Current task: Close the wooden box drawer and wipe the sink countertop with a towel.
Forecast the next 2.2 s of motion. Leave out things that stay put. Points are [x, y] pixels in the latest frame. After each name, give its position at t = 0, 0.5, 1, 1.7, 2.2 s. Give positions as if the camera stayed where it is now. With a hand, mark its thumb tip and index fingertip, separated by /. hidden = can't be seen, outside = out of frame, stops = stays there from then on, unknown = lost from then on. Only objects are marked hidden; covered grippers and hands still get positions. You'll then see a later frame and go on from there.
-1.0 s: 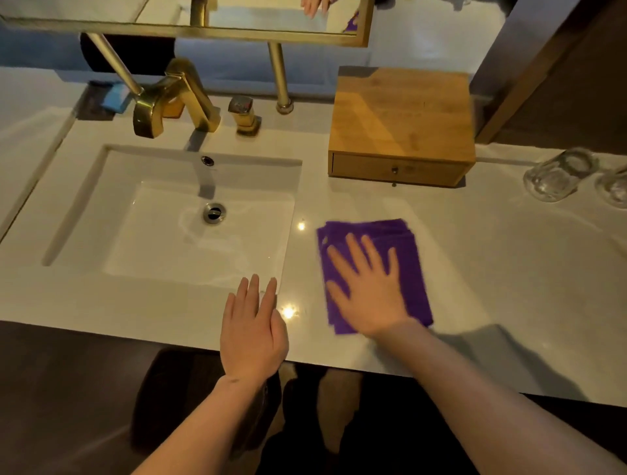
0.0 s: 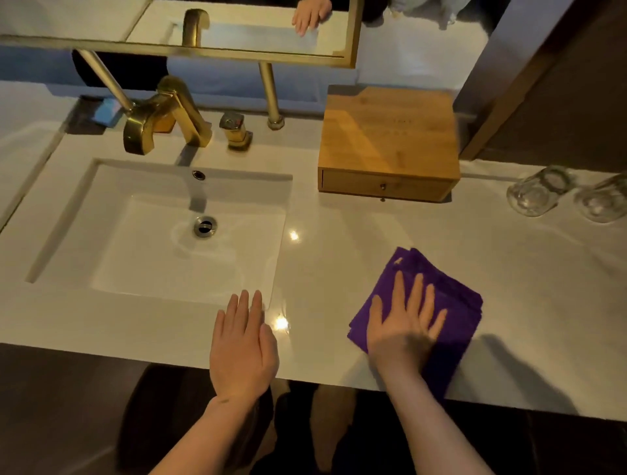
purple towel: [417, 318] [424, 282] [331, 331] [551, 357] [570, 349]
right hand: [379, 300]/[400, 278] [387, 276]/[400, 247] [300, 359]/[285, 323] [506, 350]/[509, 314] [511, 339]/[522, 306]

